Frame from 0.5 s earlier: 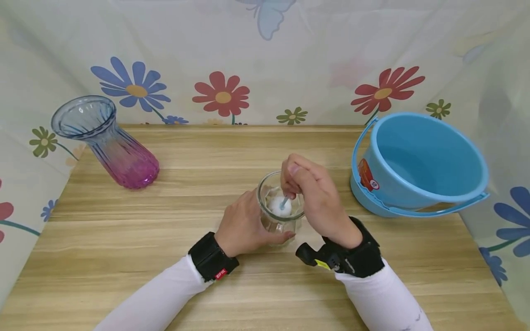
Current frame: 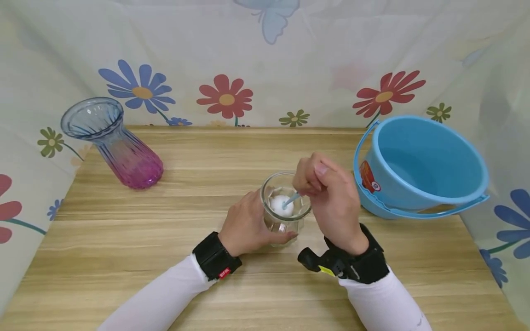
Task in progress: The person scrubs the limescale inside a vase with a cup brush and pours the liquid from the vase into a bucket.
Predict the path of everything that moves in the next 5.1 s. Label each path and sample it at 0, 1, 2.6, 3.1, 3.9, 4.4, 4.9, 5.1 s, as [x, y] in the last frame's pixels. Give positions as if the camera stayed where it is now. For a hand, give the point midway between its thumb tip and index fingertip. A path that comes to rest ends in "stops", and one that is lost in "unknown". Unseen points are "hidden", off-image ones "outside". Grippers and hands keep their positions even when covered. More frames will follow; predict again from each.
blue cup brush with white sponge head: [297, 195] [311, 190] [338, 190] [366, 176] [354, 169] [344, 166] [340, 161] [339, 162]
right hand: [319, 176] [344, 169] [402, 177] [514, 210] [396, 180] [360, 169] [345, 168] [342, 169]

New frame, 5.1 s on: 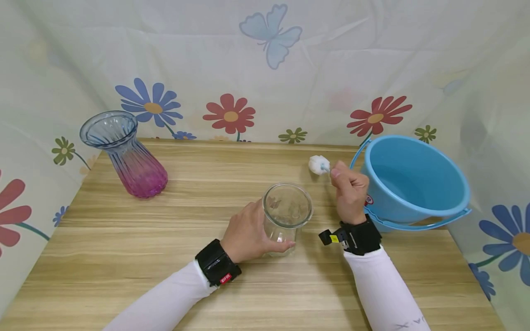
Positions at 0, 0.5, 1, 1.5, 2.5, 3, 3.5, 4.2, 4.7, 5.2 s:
blue cup brush with white sponge head: [335, 174] [335, 178] [334, 183] [336, 187] [331, 198] stops
right hand: [338, 180] [336, 182] [335, 185] [338, 189] [339, 217] [338, 220] [322, 219] [290, 215] [281, 219] [281, 218]

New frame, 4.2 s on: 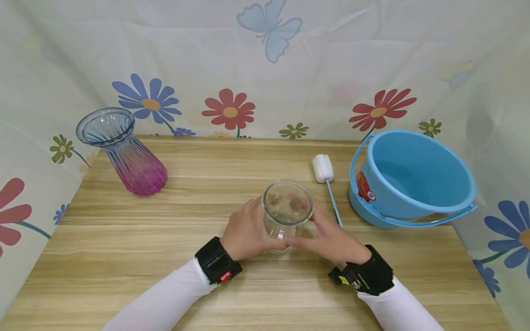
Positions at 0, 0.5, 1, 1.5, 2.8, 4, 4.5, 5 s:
clear glass vase: [285, 219] [286, 218] [285, 218] [285, 218] [322, 179] [359, 151] [366, 147] [371, 144]
left hand: [288, 215] [288, 217] [287, 218] [286, 218] [294, 191] [315, 173] [321, 169] [326, 172]
right hand: [291, 213] [281, 217] [281, 216] [280, 215] [322, 171] [363, 143] [376, 137] [389, 139]

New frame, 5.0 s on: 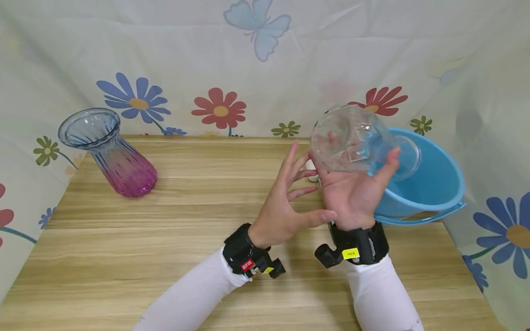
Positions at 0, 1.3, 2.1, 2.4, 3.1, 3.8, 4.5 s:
clear glass vase: [360, 143] [365, 143] [366, 142] [368, 142] [357, 147] [322, 149] [287, 159]
left hand: [314, 173] [323, 183] [325, 183] [325, 183] [307, 185] [291, 171] [259, 157]
right hand: [378, 138] [385, 140] [388, 140] [388, 140] [361, 137] [328, 144] [290, 152]

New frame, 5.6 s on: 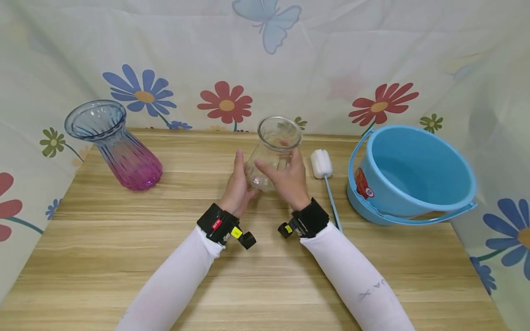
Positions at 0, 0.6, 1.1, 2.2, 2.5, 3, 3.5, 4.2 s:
clear glass vase: [272, 156] [249, 149] [225, 141] [191, 136] [188, 135] [182, 131] [177, 127] [174, 125]
left hand: [252, 154] [230, 149] [206, 143] [176, 145] [171, 145] [171, 143] [168, 140] [167, 136]
right hand: [273, 149] [252, 144] [228, 137] [194, 133] [191, 133] [185, 130] [182, 127] [178, 125]

